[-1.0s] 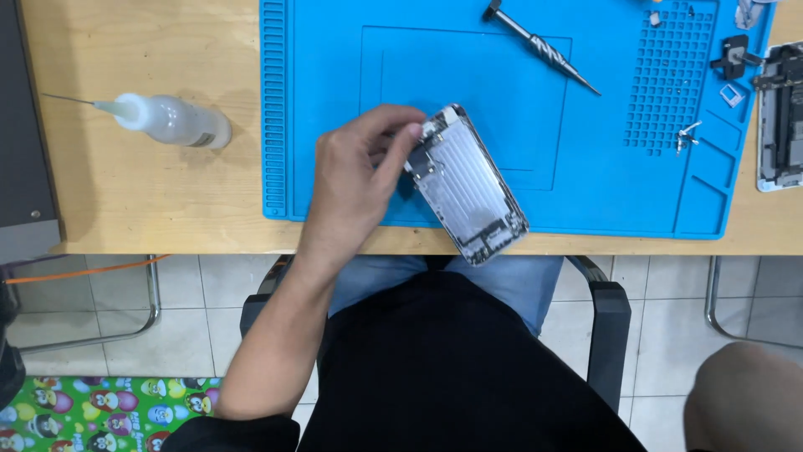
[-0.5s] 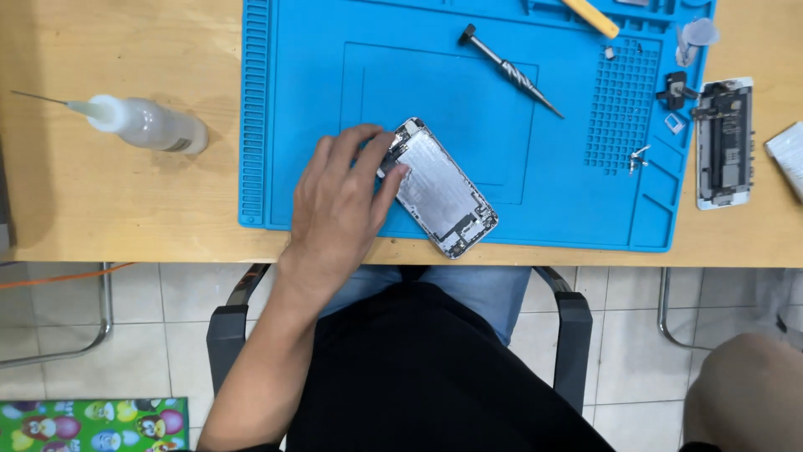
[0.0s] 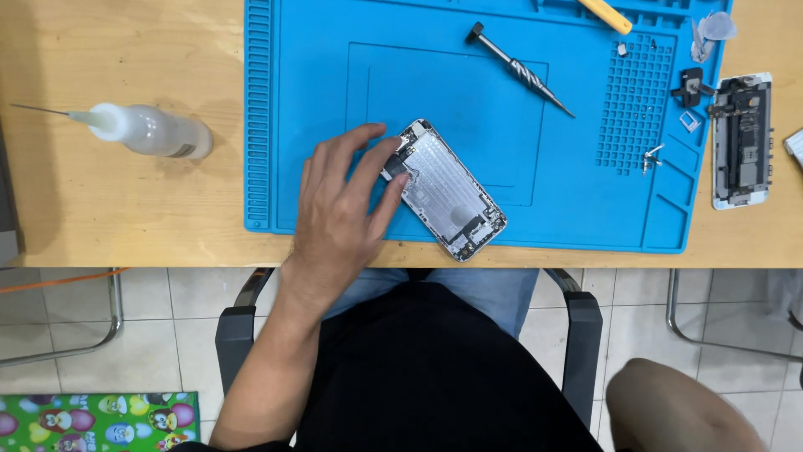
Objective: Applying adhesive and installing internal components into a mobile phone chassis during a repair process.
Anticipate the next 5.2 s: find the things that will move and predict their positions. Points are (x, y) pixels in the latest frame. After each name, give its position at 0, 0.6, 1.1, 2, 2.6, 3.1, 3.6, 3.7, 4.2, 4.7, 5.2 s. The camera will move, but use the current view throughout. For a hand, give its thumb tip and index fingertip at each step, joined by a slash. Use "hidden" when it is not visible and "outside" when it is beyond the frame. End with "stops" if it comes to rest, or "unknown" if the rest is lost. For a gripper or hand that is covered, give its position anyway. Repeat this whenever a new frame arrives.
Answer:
silver phone chassis: (444, 191) (443, 182) (428, 170) (422, 174) (403, 154) (403, 160) (398, 156) (396, 156) (395, 154) (391, 154) (478, 225)
metal precision screwdriver: (523, 72) (594, 49) (525, 118) (445, 102) (430, 120) (434, 123) (438, 127) (448, 122) (444, 116) (432, 106) (453, 170)
left hand: (407, 178)/(405, 144) (432, 226)/(410, 158) (419, 201)/(402, 152) (422, 208)/(400, 156) (391, 176)/(397, 162) (400, 179)/(397, 152) (384, 177)/(397, 155) (384, 174)/(396, 153) (382, 173)/(396, 153) (380, 176)/(394, 151) (475, 248)/(433, 174)
right hand: (344, 399)/(371, 354) (617, 71)/(611, 39) (545, 112)/(533, 147) (438, 91)/(460, 139) (420, 104)/(447, 158) (445, 101)/(464, 153) (423, 104)/(447, 156) (435, 103)/(455, 149) (425, 96)/(450, 144) (407, 84)/(436, 133) (553, 109)/(553, 111)

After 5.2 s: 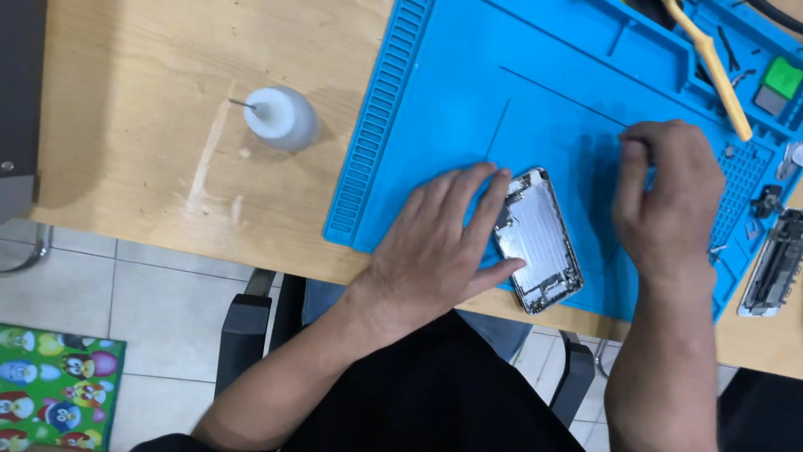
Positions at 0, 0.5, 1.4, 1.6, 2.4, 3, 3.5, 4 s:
silver phone chassis: (537, 241) (537, 271) (437, 430) (409, 404) (399, 372) (393, 373) stops
metal precision screwdriver: (540, 184) (524, 224) stops
left hand: (522, 262)/(505, 181) (516, 278)/(528, 228) outside outside outside outside outside outside
right hand: (632, 140)/(625, 140) (545, 251)/(548, 217) (470, 401)/(459, 387) (428, 383)/(418, 372) (405, 346)/(405, 341) stops

